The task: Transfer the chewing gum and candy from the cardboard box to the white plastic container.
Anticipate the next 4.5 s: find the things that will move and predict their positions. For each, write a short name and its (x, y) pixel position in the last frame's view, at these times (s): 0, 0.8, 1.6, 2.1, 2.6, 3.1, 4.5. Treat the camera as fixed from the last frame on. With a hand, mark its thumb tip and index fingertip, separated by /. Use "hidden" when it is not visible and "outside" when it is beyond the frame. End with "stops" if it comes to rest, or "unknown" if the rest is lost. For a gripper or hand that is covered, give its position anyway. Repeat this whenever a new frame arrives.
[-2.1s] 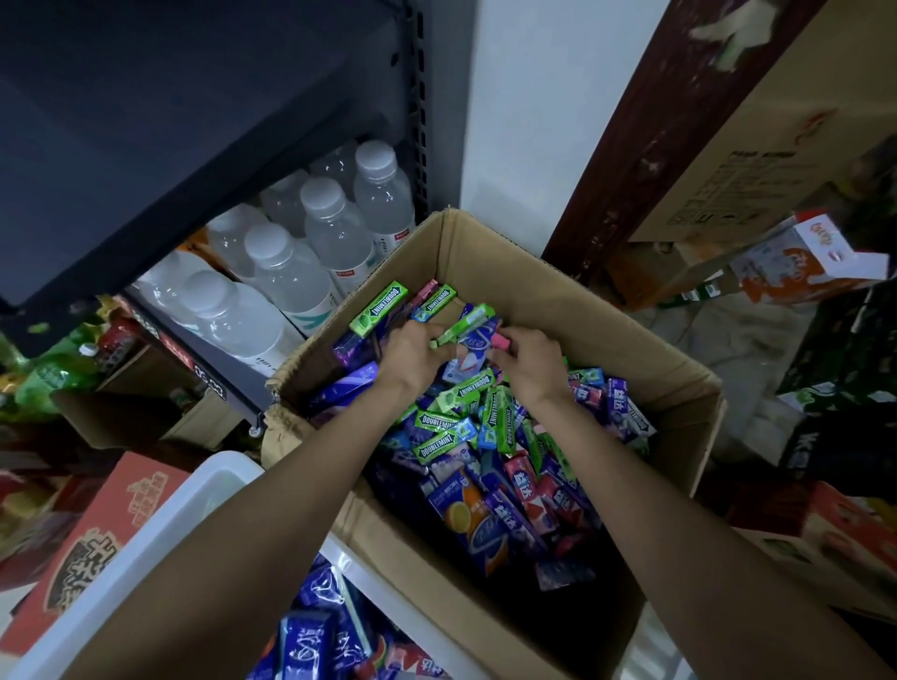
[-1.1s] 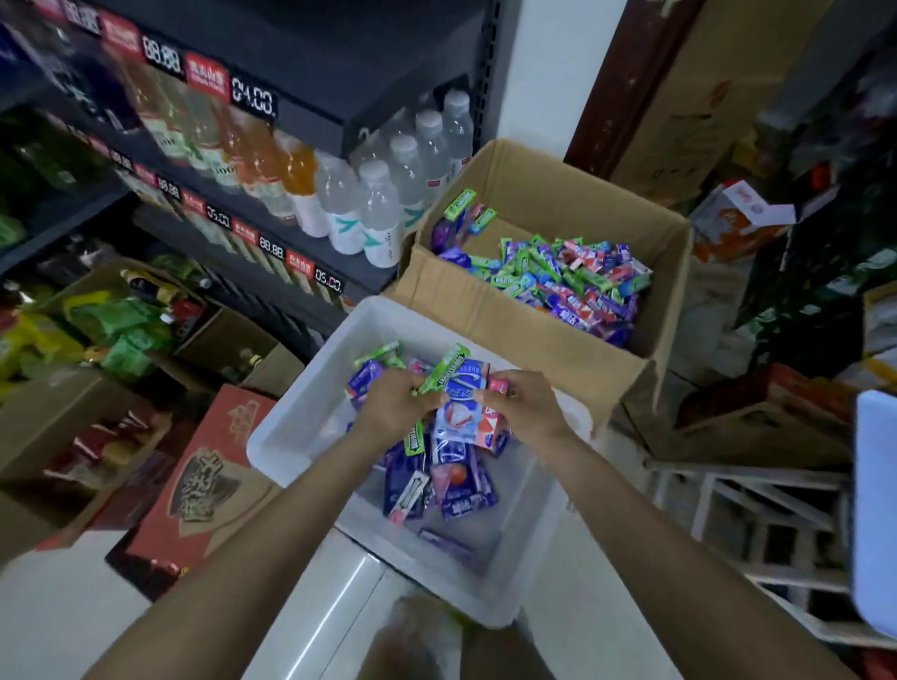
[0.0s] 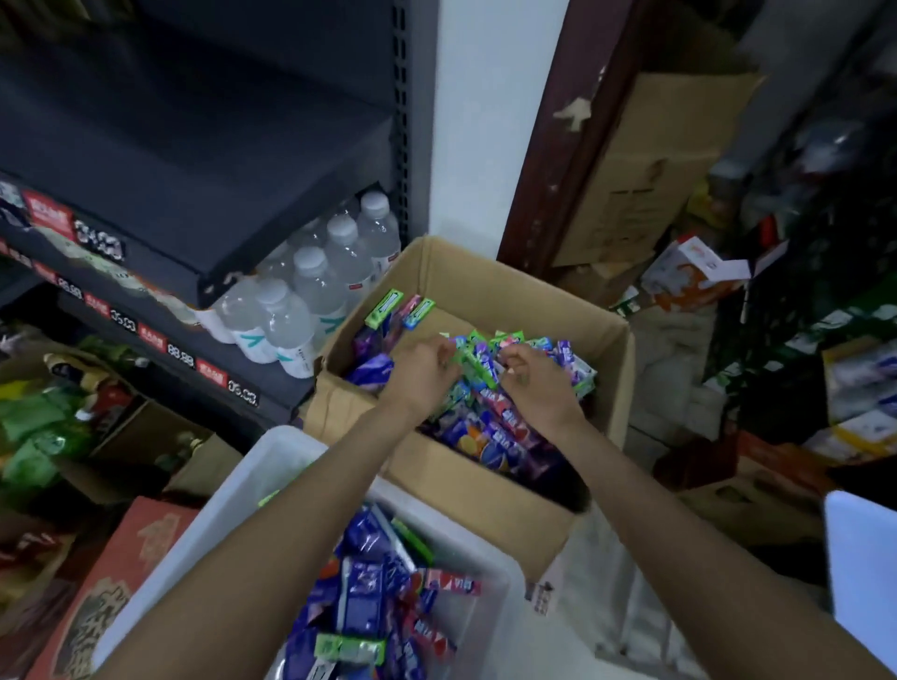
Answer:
handful of green and pink gum sticks: (479, 365) (466, 359) (451, 336) (346, 582) (353, 645) hidden hidden
handful of purple pouches and green gum sticks: (376, 325) (376, 325) (376, 325) (376, 325) (376, 325) (376, 325) (441, 341)
left hand: (456, 362)/(450, 349) (454, 377)/(441, 354) (425, 330)/(421, 312) (321, 560)/(328, 536) (330, 534)/(337, 502) (340, 343)/(338, 317) (423, 354)/(423, 339)
right hand: (503, 370)/(500, 348) (486, 364)/(478, 347) (476, 340)/(476, 327) (377, 574)/(371, 541) (416, 538)/(403, 521) (389, 358)/(404, 317) (449, 319)/(449, 322)

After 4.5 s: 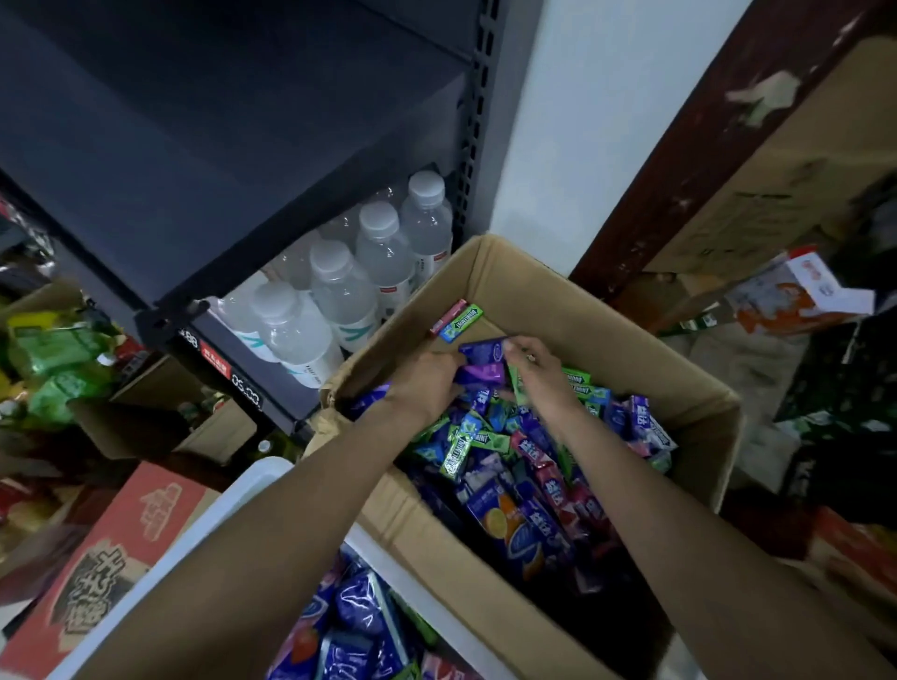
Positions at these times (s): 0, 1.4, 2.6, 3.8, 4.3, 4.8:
handful of purple pouches and green gum sticks: (484, 365) outside hidden hidden hidden hidden
handful of purple and green gum sticks: hidden hidden (514, 399) (520, 370) (516, 364) (349, 667)
left hand: (460, 385)/(462, 362) outside (481, 423)/(472, 384) (512, 385)/(497, 386) (498, 363)/(484, 369) (348, 642)/(325, 630)
right hand: (499, 347)/(498, 349) outside (535, 430)/(548, 382) (515, 389)/(522, 373) (515, 367)/(513, 358) (355, 672)/(361, 614)

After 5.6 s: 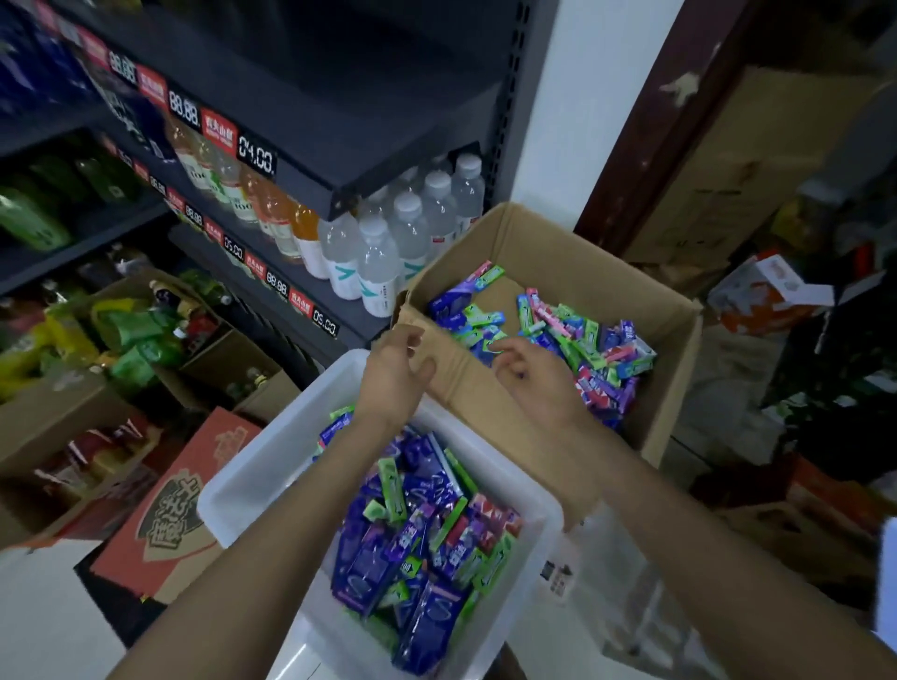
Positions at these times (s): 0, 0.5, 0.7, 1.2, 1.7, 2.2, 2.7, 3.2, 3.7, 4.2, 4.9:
bunch of blue and pink candy pouches: (450, 303) (444, 315) (440, 321) (445, 310) (445, 334) (424, 514) (445, 559) stops
bunch of blue pouch and red gum sticks: hidden hidden hidden hidden hidden hidden hidden (606, 417) (599, 419) (608, 418) (508, 466)
left hand: (428, 357)/(418, 333) (419, 312)/(403, 288) (416, 313)/(400, 290) (421, 314)/(403, 293) (431, 331)/(418, 319) (403, 519)/(398, 462) (460, 453)/(465, 432) (612, 431)/(600, 399) (601, 422)/(599, 396) (616, 412)/(615, 390) (500, 449)/(502, 426)
right hand: (500, 367)/(489, 353) (446, 330)/(445, 287) (446, 334)/(443, 293) (452, 320)/(457, 292) (445, 338)/(463, 325) (453, 522)/(449, 496) (542, 467)/(528, 448) (637, 415)/(669, 385) (624, 422)/(641, 394) (634, 417)/(659, 383) (504, 485)/(513, 429)

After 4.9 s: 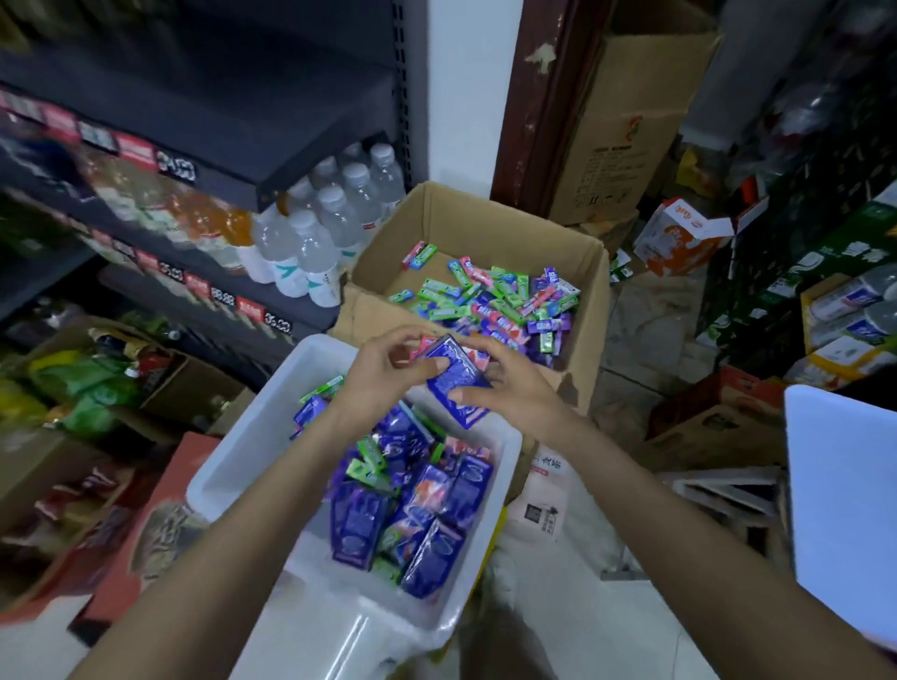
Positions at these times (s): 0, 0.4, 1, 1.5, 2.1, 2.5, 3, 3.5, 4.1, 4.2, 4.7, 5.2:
bunch of blue pouch and red gum sticks: (455, 376) (408, 433) (413, 441) hidden hidden hidden hidden hidden hidden hidden hidden hidden
handful of green gum sticks and a blue pouch: hidden hidden hidden (482, 274) (485, 280) (489, 278) (493, 276) (489, 245) (364, 390) (350, 420) (355, 451) (382, 429)
left hand: (447, 365)/(444, 344) (393, 445)/(392, 411) (438, 321)/(443, 297) (469, 288)/(464, 276) (484, 298)/(473, 296) (487, 292)/(476, 287) (490, 297)/(484, 299) (468, 249)/(459, 257) (328, 374)/(308, 395) (313, 404)/(301, 426) (336, 416)/(332, 390) (412, 257)/(419, 250)
right hand: (459, 398)/(459, 354) (420, 451)/(419, 416) (510, 336)/(498, 318) (492, 290)/(498, 264) (493, 298)/(488, 277) (495, 291)/(492, 277) (501, 284)/(498, 272) (497, 246)/(499, 234) (396, 370)/(402, 356) (388, 398)/(394, 388) (399, 413)/(405, 393) (492, 295)/(487, 285)

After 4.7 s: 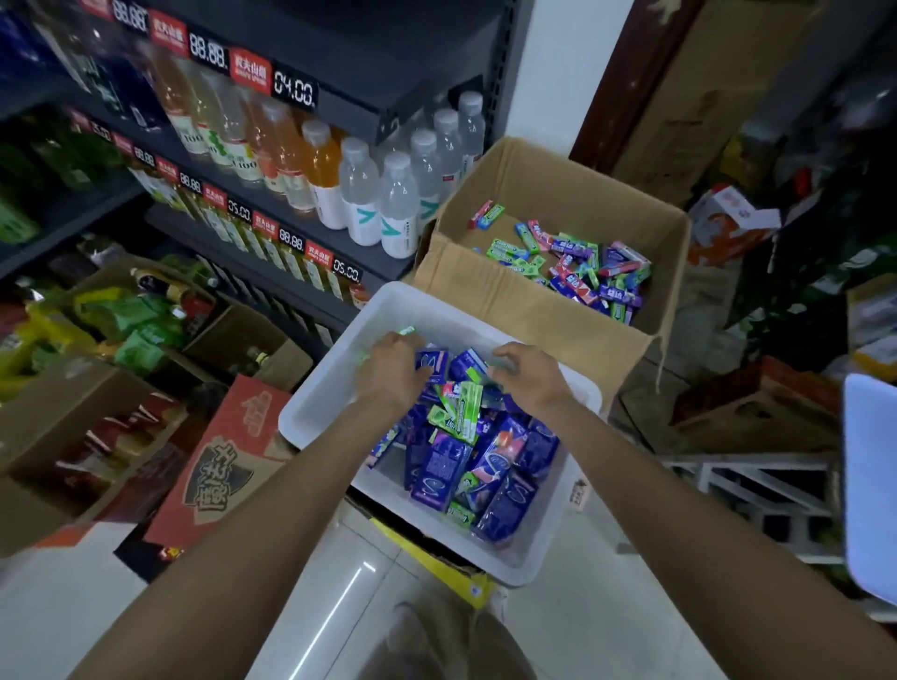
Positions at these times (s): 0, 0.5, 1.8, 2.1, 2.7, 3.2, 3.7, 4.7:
handful of green gum sticks and a blue pouch: (451, 397) (481, 376) hidden hidden hidden hidden hidden hidden
handful of green, pink and purple gum sticks: hidden hidden (517, 266) (532, 251) (506, 275) (477, 371) stops
handful of blue pouches and green gum sticks: hidden hidden hidden hidden hidden hidden (531, 247) (517, 267)
left hand: (426, 363)/(419, 339) (518, 209)/(525, 203) (501, 252)/(496, 247) (534, 233)/(521, 226) (510, 252)/(478, 271) (455, 312)/(452, 307) (521, 240)/(515, 231) (509, 267)/(502, 256)
right hand: (492, 364)/(493, 347) (590, 255)/(581, 246) (544, 257)/(550, 246) (540, 242)/(565, 245) (511, 270)/(531, 284) (492, 328)/(490, 321) (548, 244)/(543, 233) (535, 285)/(523, 272)

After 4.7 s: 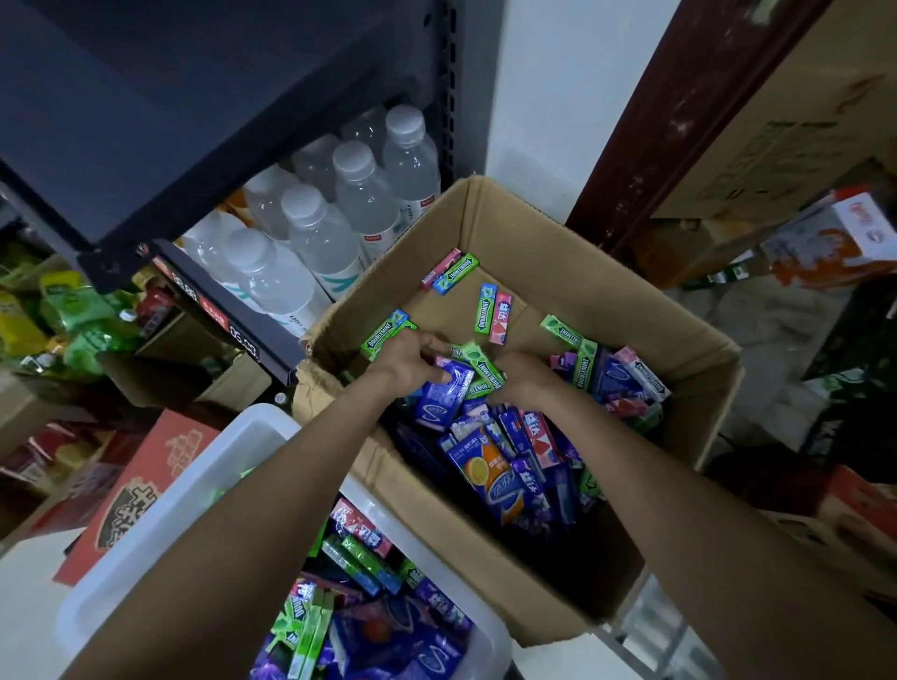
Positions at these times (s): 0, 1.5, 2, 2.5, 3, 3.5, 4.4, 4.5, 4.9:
handful of blue pouches and green gum sticks: (457, 381) (237, 605) (238, 630) (252, 665) hidden hidden hidden hidden hidden
bunch of blue candy pouches: hidden hidden hidden hidden (466, 433) (501, 429) (461, 406) (411, 456) (309, 627)
left hand: (446, 379)/(447, 352) (227, 517)/(233, 490) (238, 612)/(244, 551) (318, 486)/(336, 452) (456, 407)/(455, 381) (465, 422)/(474, 387) (432, 346)/(438, 330) (379, 377)/(390, 355) (261, 536)/(267, 504)
right hand: (488, 402)/(481, 369) (317, 546)/(304, 547) (286, 610)/(312, 553) (446, 523)/(440, 481) (451, 453)/(459, 417) (516, 403)/(512, 382) (514, 367)/(500, 346) (475, 396)/(458, 376) (361, 599)/(361, 555)

